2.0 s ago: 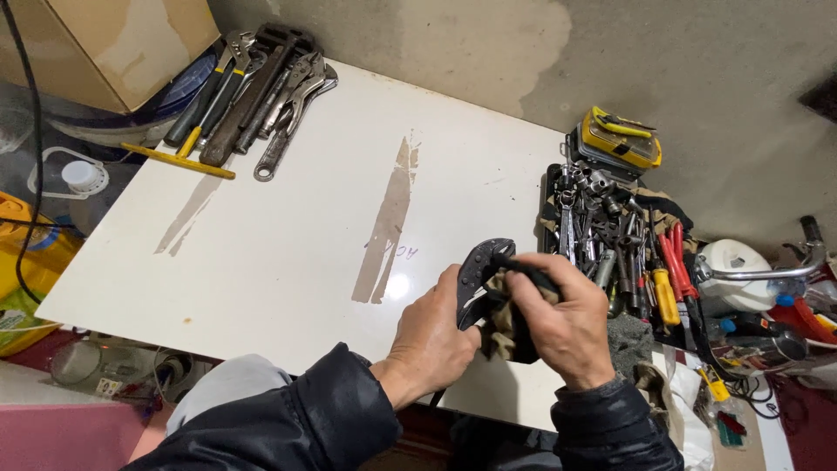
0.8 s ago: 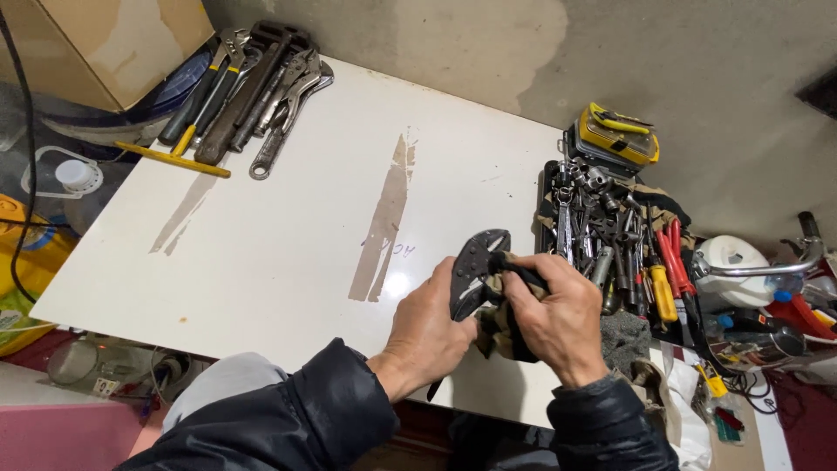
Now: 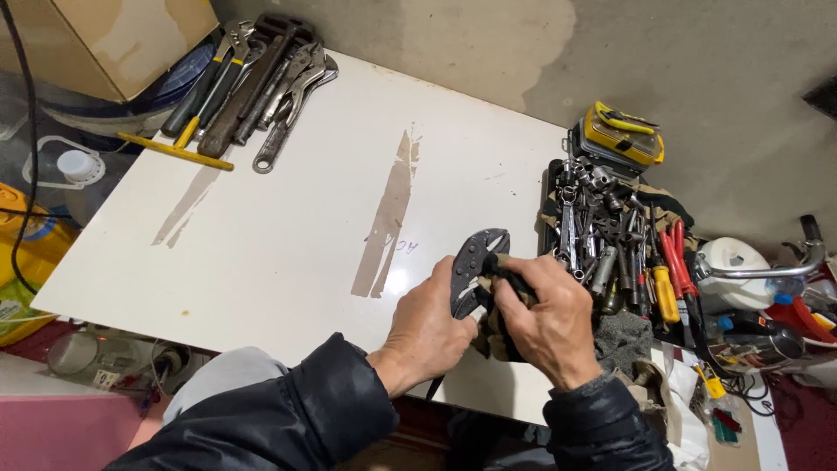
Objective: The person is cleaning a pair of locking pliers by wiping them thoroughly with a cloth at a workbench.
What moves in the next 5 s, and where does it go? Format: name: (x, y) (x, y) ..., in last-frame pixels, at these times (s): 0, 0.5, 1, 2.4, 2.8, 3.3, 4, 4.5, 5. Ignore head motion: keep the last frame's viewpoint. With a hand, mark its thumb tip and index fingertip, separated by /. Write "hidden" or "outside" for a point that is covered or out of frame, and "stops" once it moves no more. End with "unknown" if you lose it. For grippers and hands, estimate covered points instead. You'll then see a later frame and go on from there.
black locking pliers: (464, 290) (466, 296) (465, 299) (464, 291) (462, 294) (461, 296) (469, 301) stops
black and tan cloth: (500, 314) (496, 311) (495, 308) (477, 327) (478, 314) (471, 311) (530, 292) (498, 306) (495, 299)
left hand: (471, 325)/(460, 269) (471, 331)/(460, 276) (487, 320)/(470, 285) (452, 327)/(463, 297) (460, 324)/(461, 296) (460, 320)/(459, 287) (487, 313)/(505, 292) (476, 263)/(491, 316) (465, 245)/(493, 318)
right hand: (503, 282)/(502, 271) (495, 289)/(485, 282) (498, 290)/(492, 269) (473, 297)/(465, 287) (473, 291)/(474, 282) (468, 293)/(460, 286) (552, 252)/(556, 242) (502, 276)/(500, 267) (507, 276)/(499, 266)

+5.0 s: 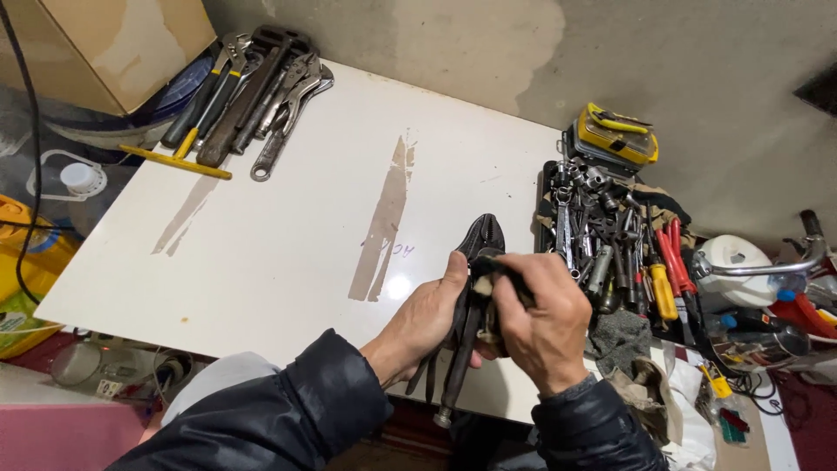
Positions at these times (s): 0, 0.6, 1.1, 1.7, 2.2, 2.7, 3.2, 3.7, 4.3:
black locking pliers: (469, 304) (474, 308) (471, 307) (480, 312) (478, 313) (481, 325) (472, 320) stops
black and tan cloth: (492, 298) (509, 294) (510, 296) (519, 299) (523, 317) (526, 306) (498, 319) (492, 312) (491, 294)
left hand: (459, 244)/(489, 316) (470, 244)/(495, 322) (499, 313)/(495, 316) (505, 318)/(500, 335) (503, 323)/(494, 324) (504, 335)/(496, 336) (486, 333)/(499, 320) (479, 328)/(488, 315) (483, 330)/(491, 322)
right hand: (503, 275)/(495, 265) (520, 267)/(513, 258) (519, 271)/(514, 255) (531, 256)/(527, 250) (526, 267)/(522, 258) (532, 259)/(528, 260) (500, 285)/(494, 275) (498, 270)/(496, 268) (488, 275)/(491, 267)

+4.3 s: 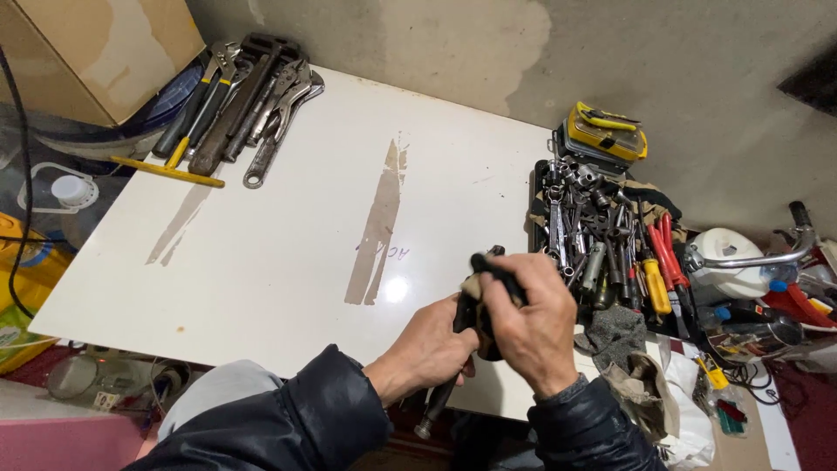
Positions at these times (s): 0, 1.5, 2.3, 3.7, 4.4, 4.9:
black and tan cloth: (488, 296) (516, 287) (516, 285) (520, 309) (485, 301) (491, 290)
left hand: (481, 332)/(489, 323) (486, 332)/(489, 332) (499, 327)/(491, 339) (463, 278)/(481, 328) (489, 291)/(486, 329) (499, 328)/(488, 317)
right hand: (484, 277)/(487, 269) (524, 248)/(529, 242) (525, 247)/(520, 246) (515, 268)/(512, 265) (490, 286)/(479, 274) (492, 286)/(484, 272)

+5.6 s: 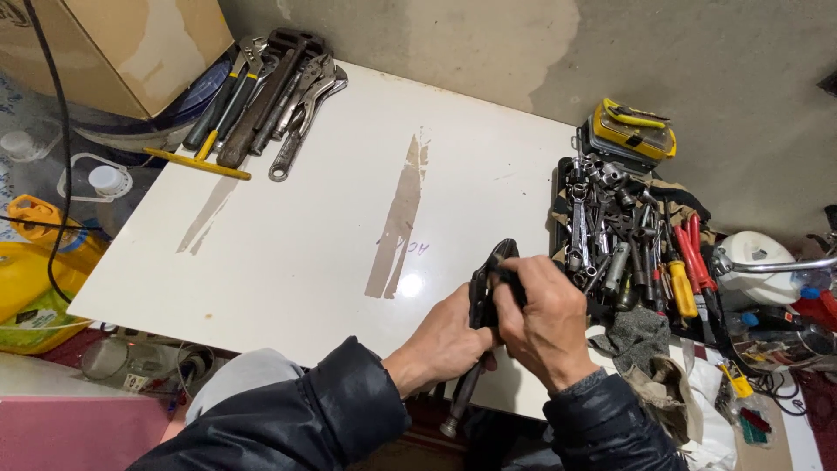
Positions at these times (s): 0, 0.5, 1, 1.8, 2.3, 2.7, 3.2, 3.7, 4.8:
black locking pliers: (483, 314) (486, 319) (491, 320) (476, 308) (471, 299) (479, 309) (481, 295) (488, 300) (486, 308)
black and tan cloth: (506, 285) (516, 286) (521, 283) (533, 311) (523, 307) (501, 261) (538, 259) (541, 266) (519, 272)
left hand: (505, 330)/(498, 319) (523, 334)/(508, 308) (499, 334)/(498, 309) (488, 323)/(489, 310) (484, 309)/(484, 300) (467, 329)/(474, 319) (480, 319)/(476, 310) (481, 327)/(478, 323) (465, 346)/(478, 297)
right hand: (504, 282)/(500, 274) (511, 270)/(512, 260) (522, 263)/(518, 256) (555, 264)/(549, 258) (508, 307)/(507, 285) (489, 268)/(489, 233) (570, 229)/(530, 227) (554, 230)/(541, 233) (500, 266)/(514, 235)

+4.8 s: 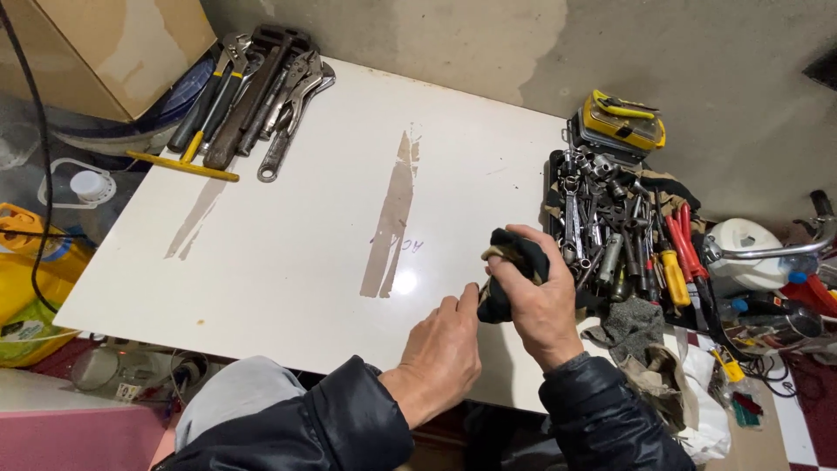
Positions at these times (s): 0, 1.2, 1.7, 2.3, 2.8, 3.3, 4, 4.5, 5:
black locking pliers: (481, 304) (497, 323) (475, 301) (486, 309) (470, 303) (474, 305) (476, 307) (475, 309) (483, 316)
black and tan cloth: (513, 267) (556, 253) (523, 262) (537, 264) (508, 266) (513, 284) (512, 272) (520, 271) (533, 269)
left hand: (461, 342)/(473, 293) (528, 354)/(504, 341) (492, 307)/(496, 323) (514, 322)/(497, 335) (496, 325)/(504, 312) (491, 330)/(498, 310) (486, 332)/(491, 318) (487, 326)/(481, 320) (505, 316)/(494, 323)
right hand: (494, 261)/(507, 229) (568, 226)/(532, 228) (497, 294)/(500, 282) (538, 242)/(526, 232) (491, 296)/(508, 242) (492, 288)/(499, 274) (514, 280)/(509, 261) (518, 275)/(518, 271) (524, 270)/(524, 254)

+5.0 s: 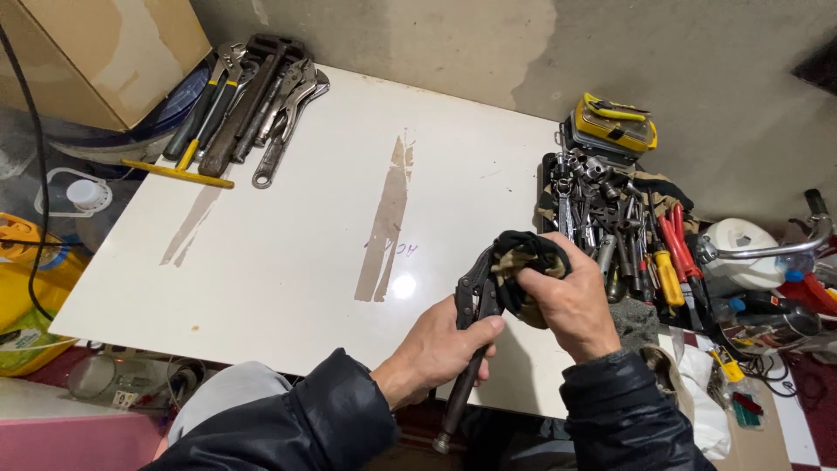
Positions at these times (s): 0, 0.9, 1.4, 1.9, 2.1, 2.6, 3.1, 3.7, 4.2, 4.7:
black locking pliers: (477, 318) (488, 327) (487, 335) (481, 321) (473, 311) (466, 297) (463, 304) (463, 308) (463, 310) (470, 315)
black and tan cloth: (527, 271) (542, 262) (520, 282) (543, 282) (510, 333) (533, 285) (494, 278) (492, 305) (490, 303) (477, 270)
left hand: (499, 318)/(489, 325) (513, 344)/(493, 332) (514, 356)/(504, 341) (509, 338)/(492, 327) (502, 324)/(490, 320) (436, 252)/(484, 303) (441, 253)/(481, 320) (443, 257)/(488, 299) (441, 258)/(488, 300) (445, 258)/(484, 322)
right hand: (519, 272)/(518, 255) (539, 253)/(539, 226) (514, 271)/(510, 257) (562, 235)/(559, 254) (491, 324)/(494, 299) (538, 273)/(547, 248) (489, 273)/(492, 266) (482, 300)/(484, 279) (486, 297)/(483, 282) (475, 270)/(465, 255)

